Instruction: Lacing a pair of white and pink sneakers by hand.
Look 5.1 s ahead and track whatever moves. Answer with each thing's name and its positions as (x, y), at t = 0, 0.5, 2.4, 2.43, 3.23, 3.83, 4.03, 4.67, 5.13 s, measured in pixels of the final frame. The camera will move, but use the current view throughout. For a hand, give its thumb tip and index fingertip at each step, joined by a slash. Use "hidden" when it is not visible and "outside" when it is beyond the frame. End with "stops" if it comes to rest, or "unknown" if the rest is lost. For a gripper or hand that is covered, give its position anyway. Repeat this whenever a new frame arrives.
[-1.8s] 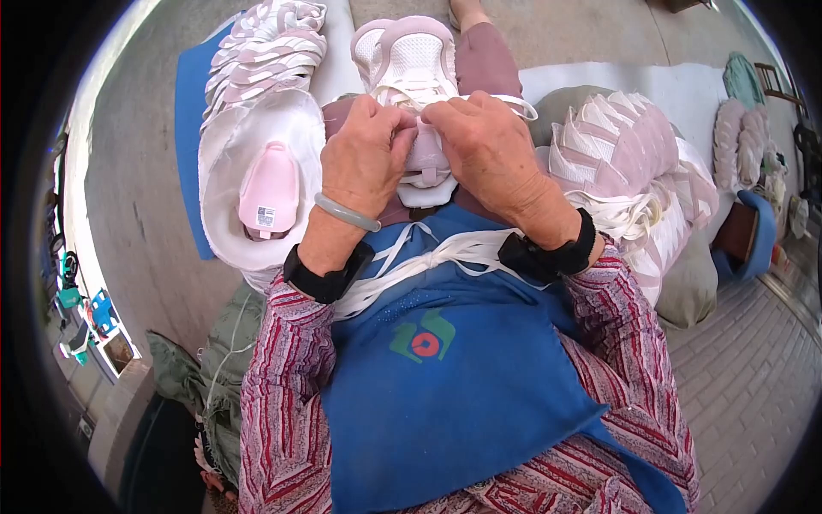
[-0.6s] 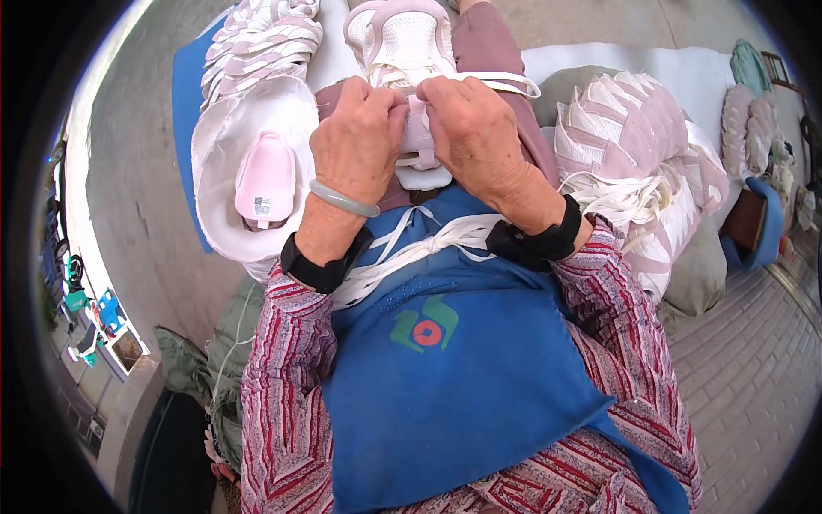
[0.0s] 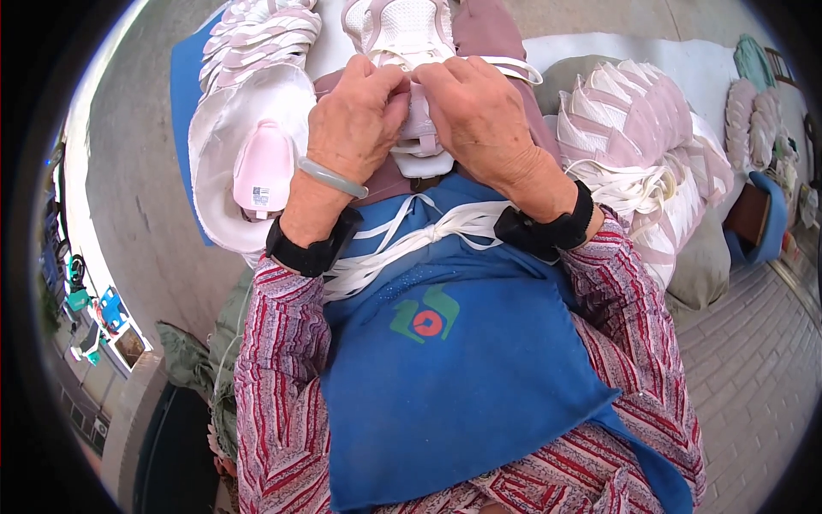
white shoelace: (411, 72) (384, 80) (420, 72) stops
left hand: (401, 93)/(396, 84) (262, 113)/(267, 152) (396, 72)/(389, 69) (393, 71)/(387, 70) (401, 84)/(395, 71) (390, 89)/(379, 88) (387, 79)/(377, 87) (399, 86)/(380, 104) (403, 79)/(379, 103)
right hand: (438, 102)/(431, 84) (375, 192)/(373, 169) (452, 70)/(455, 63) (456, 69)/(457, 63) (443, 78)/(449, 68) (455, 87)/(458, 77) (457, 88)/(462, 80) (449, 72)/(455, 74) (445, 85)/(448, 74)

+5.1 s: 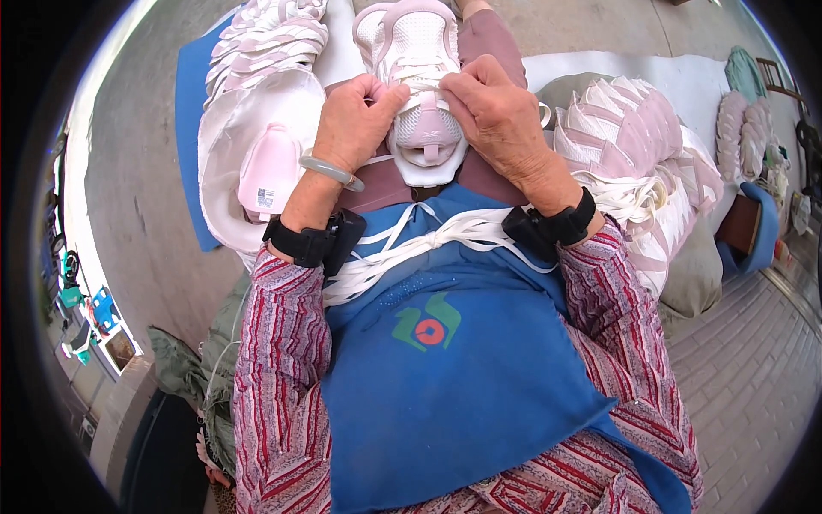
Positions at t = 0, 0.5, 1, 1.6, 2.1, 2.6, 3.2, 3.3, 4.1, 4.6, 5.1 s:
white shoelace: (423, 87) (427, 94) (425, 102) (424, 97) (426, 94) (428, 97) (431, 88) (433, 88) (412, 102) (418, 100) (430, 97)
left hand: (408, 91)/(383, 114) (403, 95)/(384, 116) (373, 120)/(364, 117) (397, 138)/(394, 130) (388, 122)/(402, 95) (390, 120)/(401, 95) (409, 100)/(407, 98) (410, 108)/(410, 105) (100, 247)/(93, 228) (350, 142)/(364, 127) (386, 126)/(386, 128)
right hand: (448, 97)/(451, 88) (472, 82)/(474, 84) (486, 123)/(488, 118) (477, 124)/(478, 113) (471, 113)/(474, 95) (466, 113)/(469, 101) (469, 117)/(474, 112) (492, 109)/(492, 103) (505, 119)/(505, 112) (478, 111)/(481, 96) (484, 114)/(485, 102)

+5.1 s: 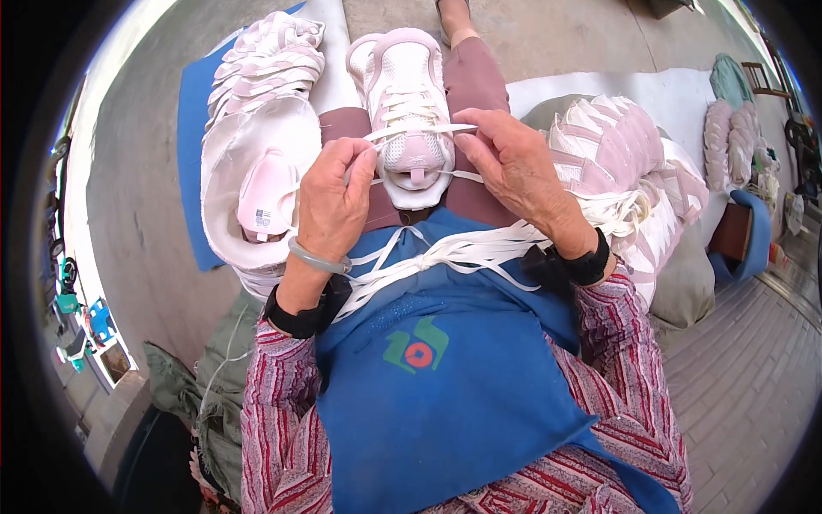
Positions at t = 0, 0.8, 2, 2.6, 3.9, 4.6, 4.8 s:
left hand: (372, 154)/(373, 157) (374, 140)/(367, 143) (378, 145)/(368, 141) (381, 145)/(372, 138) (369, 138)/(362, 131) (419, 134)/(422, 119) (419, 128)/(419, 114)
right hand: (462, 140)/(464, 128) (450, 114)/(452, 116) (437, 122)/(442, 119) (436, 132)/(440, 130) (440, 128)/(437, 132) (442, 128)/(434, 120) (442, 121)/(435, 110)

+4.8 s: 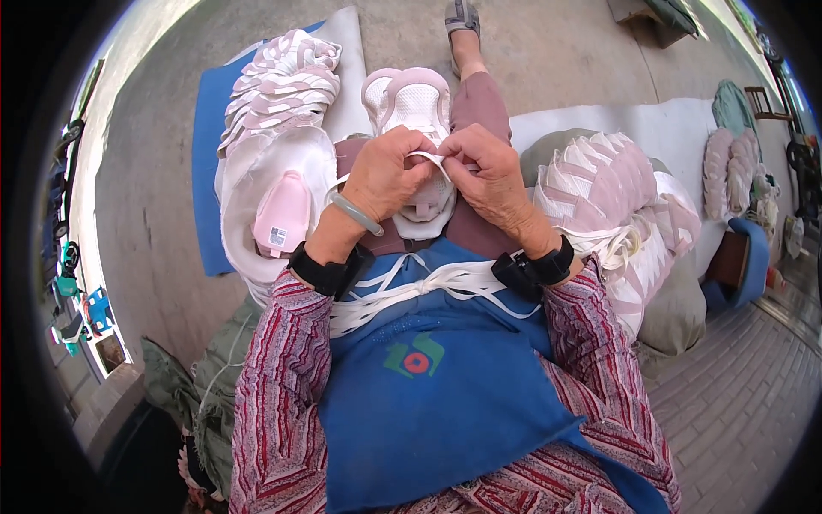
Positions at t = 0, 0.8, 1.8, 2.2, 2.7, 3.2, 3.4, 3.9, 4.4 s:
left hand: (428, 164)/(429, 150) (404, 162)/(405, 147) (276, 212)/(276, 200) (376, 204)/(383, 218) (379, 188)/(381, 185) (377, 176)/(376, 170) (376, 173)/(375, 172) stops
right hand: (449, 159)/(444, 148) (437, 173)/(435, 160) (457, 180)/(456, 164) (474, 178)/(473, 176) (459, 175)/(465, 174) (507, 175)/(503, 168) (506, 186)/(512, 167) (475, 201)/(476, 190) (469, 166)/(469, 165)

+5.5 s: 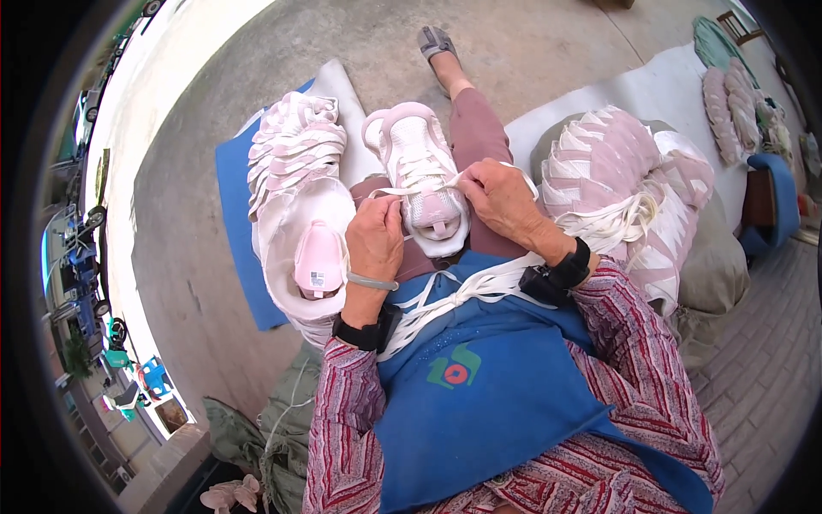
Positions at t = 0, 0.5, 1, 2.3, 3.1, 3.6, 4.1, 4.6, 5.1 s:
white shoelace: (423, 186) (423, 194) (420, 183) (411, 198) (415, 201) (420, 208) (423, 202) (419, 199) (416, 202)
left hand: (392, 207)/(393, 201) (406, 222)/(403, 216) (400, 205)/(397, 194) (416, 252)/(408, 248) (442, 225)/(467, 236) (439, 206)/(467, 208) (430, 238)/(455, 252) (401, 253)/(425, 266) (382, 265)/(398, 255)
right hand: (462, 185)/(467, 184) (460, 193)/(462, 190) (446, 199)/(455, 185) (433, 221)/(434, 215) (409, 343)/(410, 340) (488, 344)/(486, 343) (452, 189)/(448, 182) (469, 165)/(465, 159) (464, 160)/(462, 157)

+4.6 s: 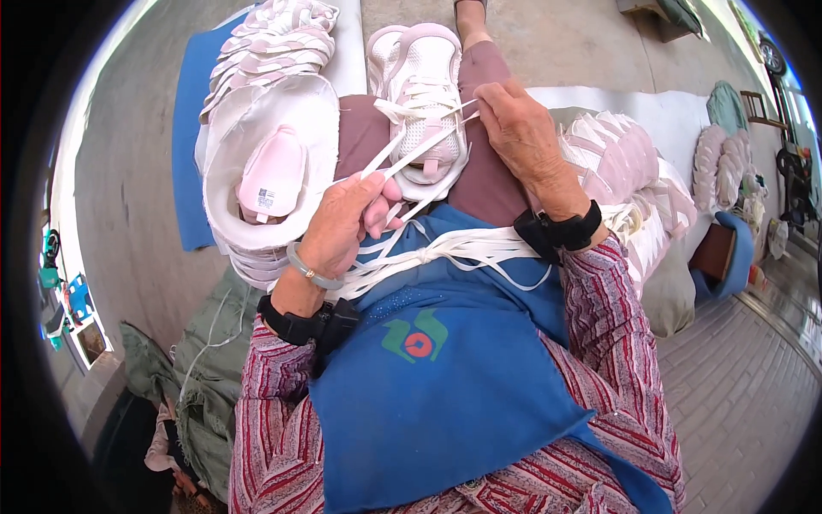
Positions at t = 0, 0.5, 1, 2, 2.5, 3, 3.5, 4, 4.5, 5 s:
white shoelace: (421, 123) (418, 125) (420, 123) (428, 141) (431, 130) (427, 127) (433, 111) stops
left hand: (383, 177)/(405, 200) (360, 185)/(377, 179) (424, 220)/(424, 236) (414, 229)/(415, 258) (254, 169)/(268, 194) (396, 161)/(404, 176) (441, 134)/(443, 138) (460, 142)/(437, 143) stops
right hand: (488, 107)/(485, 100) (485, 100)/(482, 97) (457, 108)/(458, 81) (426, 170)/(405, 177) (511, 147)/(504, 157) (494, 173)/(488, 162) (491, 151)/(493, 144) (486, 161)/(487, 156) (484, 147)/(485, 141) (481, 138)/(484, 132)

